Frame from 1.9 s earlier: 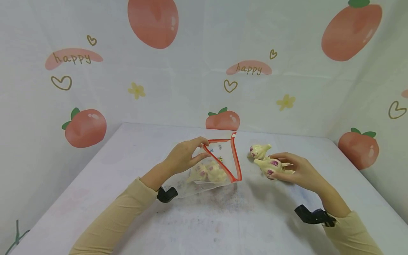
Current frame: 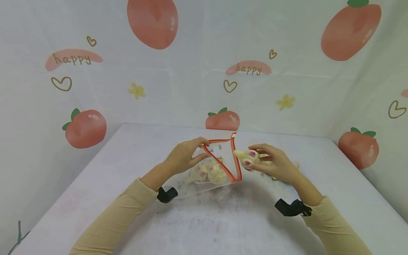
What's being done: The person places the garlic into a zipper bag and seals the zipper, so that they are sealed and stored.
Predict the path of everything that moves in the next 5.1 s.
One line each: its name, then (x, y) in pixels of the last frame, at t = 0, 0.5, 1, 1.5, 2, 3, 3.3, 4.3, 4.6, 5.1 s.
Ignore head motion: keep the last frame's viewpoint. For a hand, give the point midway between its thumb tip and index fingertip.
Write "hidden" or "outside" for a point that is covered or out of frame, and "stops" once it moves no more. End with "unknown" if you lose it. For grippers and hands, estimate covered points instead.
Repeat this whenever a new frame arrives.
garlic bulb with purple marks: (249, 159) (245, 159) (241, 159) (238, 160) (234, 161) (230, 163) (228, 165) (222, 168) stops
right hand: (249, 159) (244, 159) (240, 160) (235, 161) (231, 161) (229, 163) (227, 163) (224, 165) (225, 166) (230, 163)

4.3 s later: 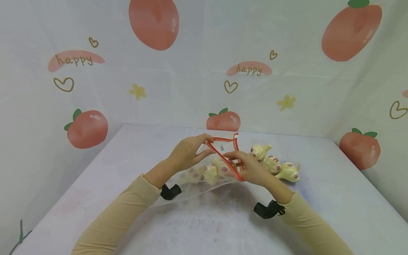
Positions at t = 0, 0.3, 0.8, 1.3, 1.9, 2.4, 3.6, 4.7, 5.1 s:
clear zipper bag with red seal: (210, 169) (211, 169) (211, 169) (209, 165) (205, 161) (204, 161) (205, 164) stops
garlic bulb with purple marks: (222, 169) (220, 171) (221, 171) (220, 168) (216, 163) (211, 165) (212, 168) stops
left hand: (211, 149) (211, 149) (211, 149) (207, 144) (201, 136) (199, 135) (204, 139) stops
right hand: (224, 165) (225, 166) (231, 164) (241, 158) (255, 155) (263, 155) (283, 157) (289, 168) (287, 170)

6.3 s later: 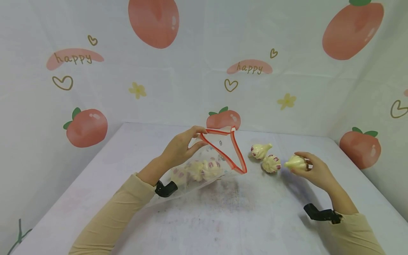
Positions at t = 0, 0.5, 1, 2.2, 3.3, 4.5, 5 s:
garlic bulb with purple marks: (297, 164) (296, 161) (295, 159) (285, 155) (273, 152) (259, 151) (254, 151)
right hand: (293, 162) (293, 160) (291, 158) (282, 154) (270, 151) (254, 151) (250, 151)

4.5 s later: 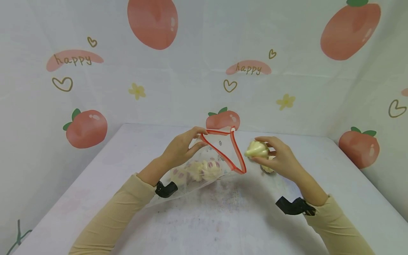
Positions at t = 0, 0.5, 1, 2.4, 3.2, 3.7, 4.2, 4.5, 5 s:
garlic bulb with purple marks: (258, 150) (253, 151) (248, 151) (232, 154) (227, 158) (221, 164) stops
right hand: (253, 151) (249, 151) (244, 152) (228, 154) (221, 157) (222, 159) (230, 155) (236, 154) (248, 152)

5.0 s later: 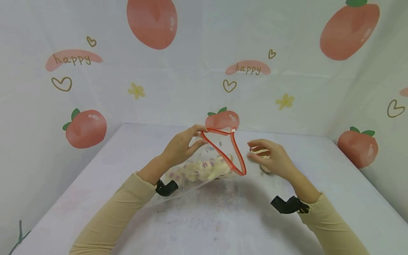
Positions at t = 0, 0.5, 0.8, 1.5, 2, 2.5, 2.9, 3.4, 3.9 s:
garlic bulb with purple marks: (267, 166) (267, 166) (267, 166) (267, 166) (267, 166) (269, 163) (269, 163) (271, 161) (274, 157)
right hand: (247, 152) (261, 150) (268, 151) (270, 158) (268, 161) (266, 163) (267, 162) (271, 160) (274, 156)

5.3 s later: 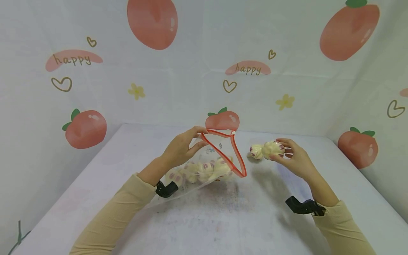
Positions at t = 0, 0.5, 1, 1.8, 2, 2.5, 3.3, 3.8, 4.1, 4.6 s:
garlic bulb with purple marks: (273, 149) (271, 149) (268, 147) (260, 147) (257, 147) (249, 149) (239, 149) (236, 147) (235, 147) (232, 145)
right hand: (273, 149) (271, 147) (268, 146) (261, 146) (258, 146) (250, 149) (239, 150) (235, 148) (234, 147) (230, 146)

